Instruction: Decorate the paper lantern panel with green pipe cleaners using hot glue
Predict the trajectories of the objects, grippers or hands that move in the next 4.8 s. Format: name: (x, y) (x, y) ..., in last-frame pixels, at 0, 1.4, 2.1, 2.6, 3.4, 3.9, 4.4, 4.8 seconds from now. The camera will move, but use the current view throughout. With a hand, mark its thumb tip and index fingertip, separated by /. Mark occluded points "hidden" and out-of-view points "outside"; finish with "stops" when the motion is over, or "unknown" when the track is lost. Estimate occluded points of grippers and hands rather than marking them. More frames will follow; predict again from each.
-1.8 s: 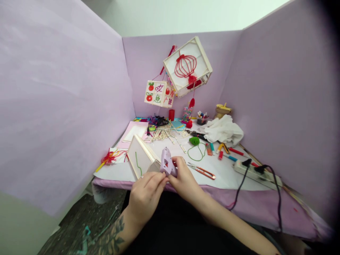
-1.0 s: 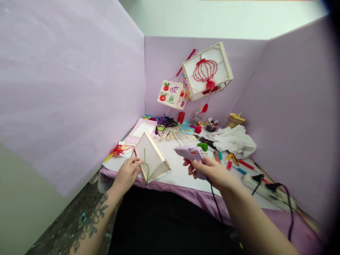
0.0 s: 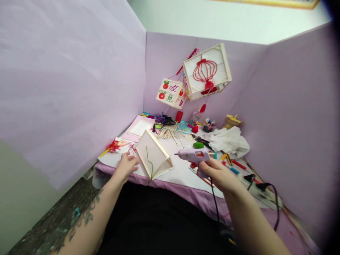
triangular wood and paper lantern with green stem: (153, 154) (162, 143) (166, 143) stops
lilac hot glue gun: (196, 157) (195, 143) (194, 152) (195, 152) (195, 154) (196, 154) stops
left hand: (138, 156)/(131, 152) (163, 146)/(157, 147) (168, 152)/(162, 152) stops
right hand: (197, 161)/(192, 164) (197, 151)/(205, 136) (197, 162)/(205, 145) (197, 162)/(205, 146) (198, 163)/(205, 147) (199, 163)/(206, 147) (200, 164)/(205, 148) (201, 165)/(206, 149)

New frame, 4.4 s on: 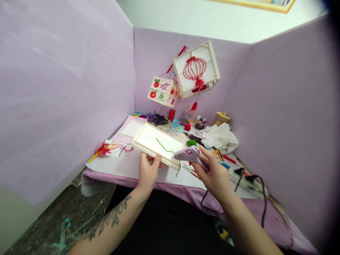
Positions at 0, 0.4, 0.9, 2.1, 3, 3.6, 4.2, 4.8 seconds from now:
triangular wood and paper lantern with green stem: (158, 145) (158, 145) (157, 145) (160, 144) (124, 142) (125, 143) stops
lilac hot glue gun: (189, 155) (190, 156) (192, 158) (198, 159) (169, 154) (172, 161) stops
left hand: (160, 154)/(154, 154) (160, 154)/(154, 155) (159, 154)/(153, 154) (161, 154)/(154, 154) (125, 155)/(117, 152) (127, 156)/(120, 156) stops
right hand: (194, 164)/(198, 147) (195, 165)/(198, 148) (197, 167)/(199, 150) (204, 167)/(202, 149) (170, 157)/(173, 149) (146, 155)/(142, 155) (144, 154)/(140, 156) (147, 158)/(141, 154)

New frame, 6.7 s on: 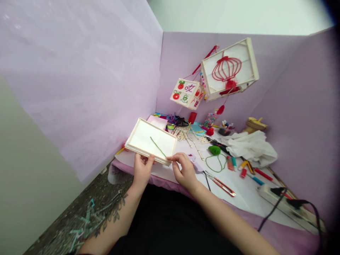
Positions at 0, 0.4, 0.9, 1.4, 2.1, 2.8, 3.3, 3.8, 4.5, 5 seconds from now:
right hand: (175, 162)/(170, 160) (174, 163)/(168, 160) (175, 162)/(170, 158) (172, 163)/(167, 159) (177, 164)/(171, 160) (180, 162)/(174, 159) (185, 163)/(178, 160) (182, 164)/(173, 162) stops

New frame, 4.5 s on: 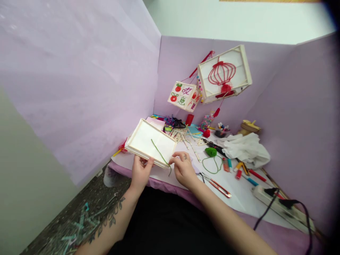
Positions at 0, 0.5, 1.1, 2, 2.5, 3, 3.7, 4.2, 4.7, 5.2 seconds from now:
triangular wood and paper lantern with green stem: (151, 143) (151, 143) (151, 143) (151, 143) (150, 143) (150, 143) (162, 142) (165, 142) stops
red-handled thread snips: (218, 187) (218, 187) (218, 187) (218, 187) (218, 187) (218, 187) (219, 182) (216, 183) (220, 178) (198, 170)
left hand: (154, 157)/(147, 155) (153, 157)/(147, 155) (154, 157)/(146, 155) (153, 157)/(146, 154) (152, 156)/(145, 154) (152, 157)/(145, 155) (159, 154)/(152, 151) (160, 151)/(153, 150) (162, 151)/(157, 150) (163, 162)/(156, 159)
right hand: (178, 166)/(169, 165) (178, 166)/(169, 164) (178, 167)/(169, 166) (177, 170)/(165, 163) (180, 169)/(170, 163) (185, 166)/(182, 157) (231, 187)/(235, 192) (227, 184)/(224, 186) (223, 183)/(225, 186) (197, 173)/(194, 168)

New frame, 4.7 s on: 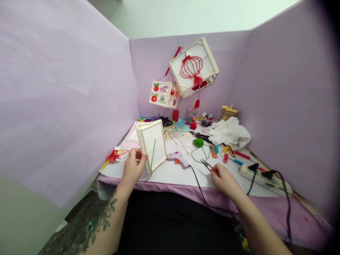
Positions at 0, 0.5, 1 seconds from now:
red-handled thread snips: (208, 166) (183, 165) hidden
left hand: (146, 154)/(141, 155) (150, 165)/(143, 163) (150, 168)/(145, 168)
right hand: (212, 171)/(213, 173) (181, 168)/(179, 164) (156, 168)/(154, 171)

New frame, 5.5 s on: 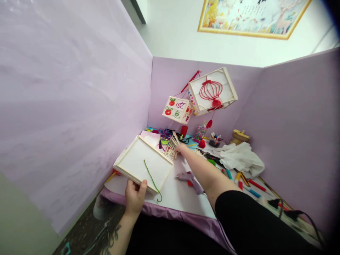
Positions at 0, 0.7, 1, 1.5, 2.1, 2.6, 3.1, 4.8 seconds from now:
bundle of wrapped wooden sticks: (174, 144) (205, 144) (204, 145) (205, 136) (211, 128) (219, 142) (200, 164) hidden
right hand: (172, 147)/(174, 146) (200, 150)/(199, 151) (201, 155)/(201, 147) (195, 142)/(196, 143) (202, 123)/(204, 125) (208, 141)/(211, 140) (191, 151)/(191, 151) unknown

